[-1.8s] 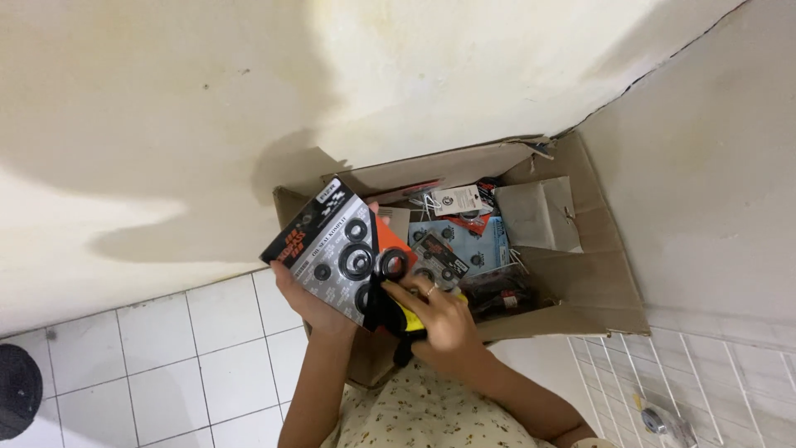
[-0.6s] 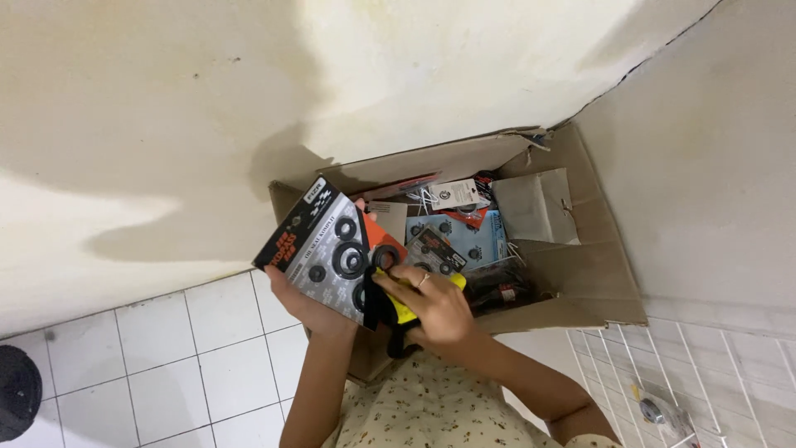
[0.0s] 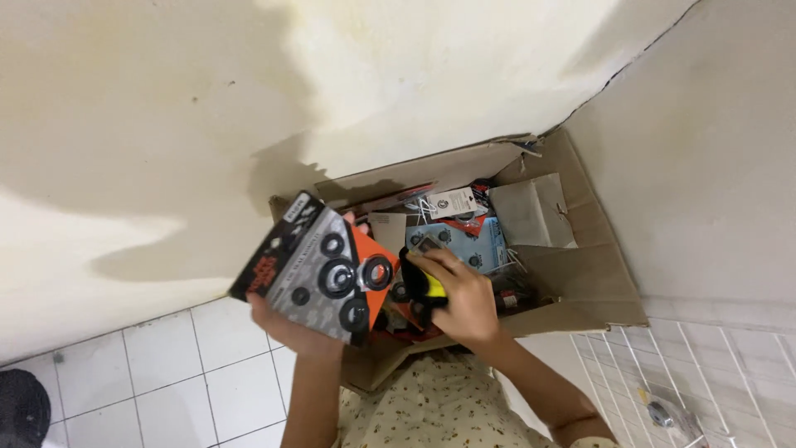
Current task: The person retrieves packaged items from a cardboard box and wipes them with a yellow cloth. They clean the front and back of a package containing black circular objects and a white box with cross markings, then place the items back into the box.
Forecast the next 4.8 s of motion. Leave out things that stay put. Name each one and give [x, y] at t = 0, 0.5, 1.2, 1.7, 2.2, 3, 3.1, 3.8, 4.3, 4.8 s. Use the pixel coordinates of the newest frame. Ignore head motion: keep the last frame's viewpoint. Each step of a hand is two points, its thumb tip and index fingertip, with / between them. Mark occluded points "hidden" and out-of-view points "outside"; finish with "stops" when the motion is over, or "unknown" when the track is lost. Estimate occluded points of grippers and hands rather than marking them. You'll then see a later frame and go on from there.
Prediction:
oil seal package with black header: [318, 270] [329, 260] [351, 270] [344, 268] [350, 259] [349, 261] [356, 264] [371, 277] [351, 267] [351, 252]
yellow cloth with black trim: [424, 284] [399, 289] [413, 291] [432, 294] [402, 314] [426, 335] [425, 287] [400, 224] [379, 268] [363, 306]
left hand: [257, 289]/[310, 212] [278, 279]/[323, 217] [300, 280]/[365, 218] [277, 268]/[352, 211] [275, 260]/[356, 208] [289, 264]/[357, 209] [308, 270]/[376, 216] [316, 286]/[353, 257] [307, 259]/[364, 223] [285, 260]/[345, 204]
right hand: [440, 302]/[413, 256] [417, 309]/[381, 264] [397, 299]/[391, 256] [422, 299]/[416, 258] [395, 329]/[395, 280] [408, 337]/[393, 313] [408, 268]/[408, 242] [371, 212]/[372, 192] [347, 276]/[358, 241] [348, 316]/[359, 267]

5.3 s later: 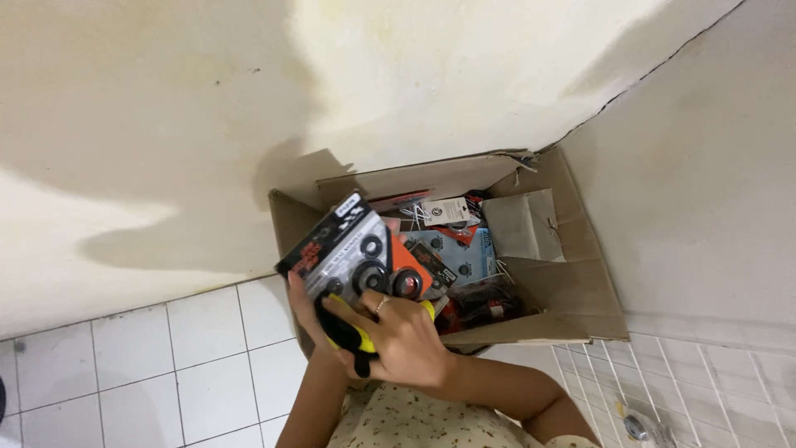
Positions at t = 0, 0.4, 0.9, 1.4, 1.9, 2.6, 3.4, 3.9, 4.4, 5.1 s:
oil seal package with black header: [352, 261] [340, 268] [308, 266] [306, 266] [329, 265] [323, 261] [359, 272] [360, 279] [380, 274] [349, 265]
yellow cloth with black trim: [351, 330] [387, 330] [394, 343] [409, 332] [418, 284] [385, 315] [382, 260] [348, 253] [401, 237] [371, 252]
left hand: [279, 271]/[361, 213] [276, 259]/[353, 214] [240, 285]/[293, 211] [242, 289]/[300, 211] [273, 271]/[326, 213] [274, 256]/[330, 207] [317, 267]/[365, 225] [325, 276]/[356, 249] [348, 270]/[379, 248] [305, 281]/[340, 208]
right hand: [343, 342]/[334, 293] [380, 341]/[366, 307] [385, 341]/[380, 314] [399, 316]/[386, 308] [411, 269]/[403, 267] [370, 327]/[372, 286] [350, 250]/[357, 236] [339, 243]/[344, 222] [399, 231]/[406, 203] [356, 248]/[368, 218]

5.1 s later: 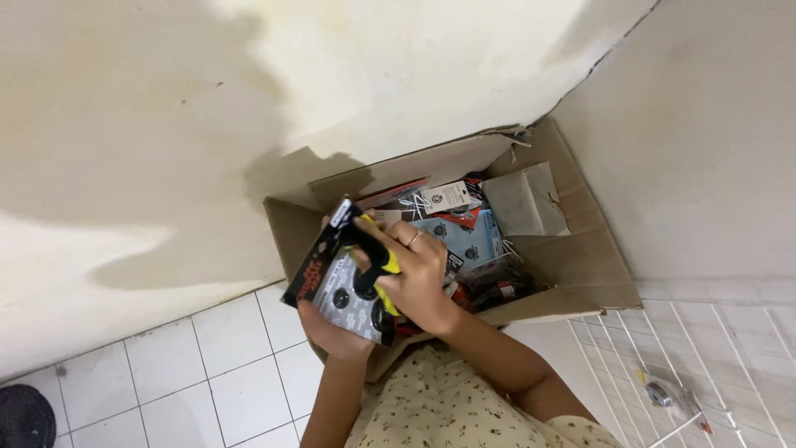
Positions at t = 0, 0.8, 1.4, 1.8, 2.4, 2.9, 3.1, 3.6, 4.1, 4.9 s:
oil seal package with black header: [345, 276] [351, 271] [340, 259] [351, 252] [330, 266] [445, 404] outside outside outside outside
yellow cloth with black trim: [374, 258] [432, 304] [356, 345] [349, 329] [452, 228] [394, 209] stops
left hand: [301, 298]/[331, 220] [313, 300]/[312, 230] [273, 290]/[330, 215] [304, 284]/[345, 232] [328, 327]/[367, 286] unknown
right hand: [352, 258]/[362, 227] [415, 279]/[409, 270] [358, 337]/[359, 311] [340, 327]/[343, 293] [436, 242]/[447, 213] outside/[451, 435] outside outside outside outside

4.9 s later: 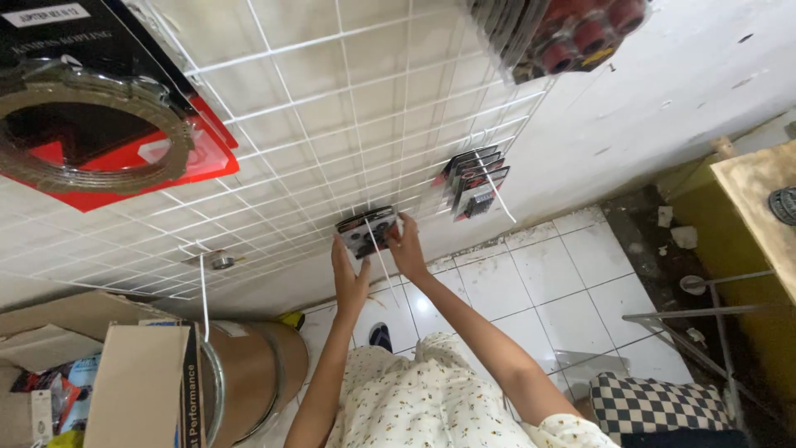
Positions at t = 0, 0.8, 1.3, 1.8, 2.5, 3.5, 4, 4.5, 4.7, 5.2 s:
left hand: [369, 258]/[338, 235] [259, 432]/[265, 415] outside outside outside outside outside outside outside outside
right hand: [388, 235]/[399, 216] [392, 396]/[384, 397] outside outside outside outside outside outside outside outside

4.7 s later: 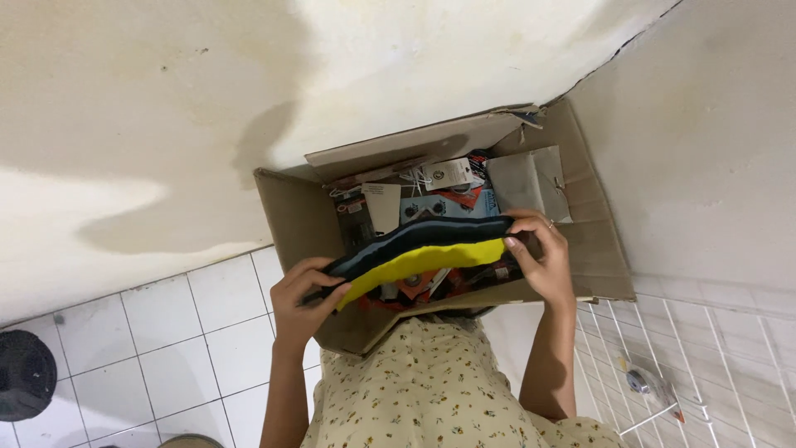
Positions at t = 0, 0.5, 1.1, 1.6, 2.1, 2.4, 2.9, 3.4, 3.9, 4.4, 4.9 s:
yellow cloth with black trim: [420, 255] [426, 273] [437, 267] [427, 269] [428, 269] [406, 243] [377, 250] [376, 308] [381, 259] [388, 259] [370, 270]
left hand: [349, 285]/[337, 281] [347, 280]/[330, 289] [362, 282]/[356, 275] [344, 273]/[332, 282] [333, 257]/[327, 259] [363, 266]/[360, 259] [386, 283]/[366, 268] [349, 301]/[349, 290] [361, 292]/[359, 269] [376, 295]/[357, 252] [383, 311]/[362, 262]
right hand: [506, 239]/[512, 231] [521, 231]/[523, 230] [519, 238]/[525, 215] [516, 243]/[517, 236] [516, 236]/[517, 242] [442, 250]/[448, 247] [394, 292]/[385, 271] [406, 295]/[398, 234] [415, 279]/[407, 243] [413, 278]/[410, 246] [383, 316]/[387, 250]

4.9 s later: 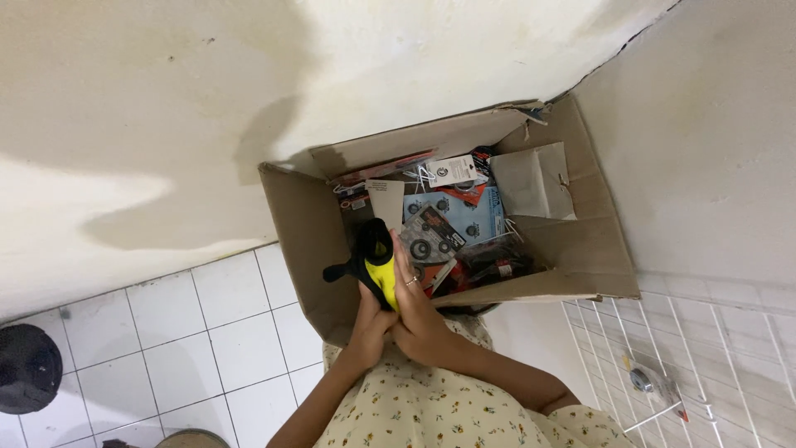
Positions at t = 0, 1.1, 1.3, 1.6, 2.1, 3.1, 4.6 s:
yellow cloth with black trim: [377, 265] [412, 244] [433, 223] [480, 206] [520, 223] [453, 245] [360, 294]
oil seal package with cross-marked white back: [429, 239] [429, 239] [429, 239] [429, 239] [445, 234] [378, 204] [358, 237]
left hand: [390, 304]/[368, 257] [390, 275]/[382, 253] [399, 253]/[398, 237] [435, 238]/[417, 226] [458, 256]/[434, 208] [313, 247]/[334, 155] [322, 272]/[350, 198]
right hand: [391, 309]/[394, 243] [466, 239]/[448, 208] [465, 228]/[461, 209] [495, 219]/[504, 200] [548, 213]/[551, 197] [443, 246]/[452, 221] [358, 273]/[367, 250]

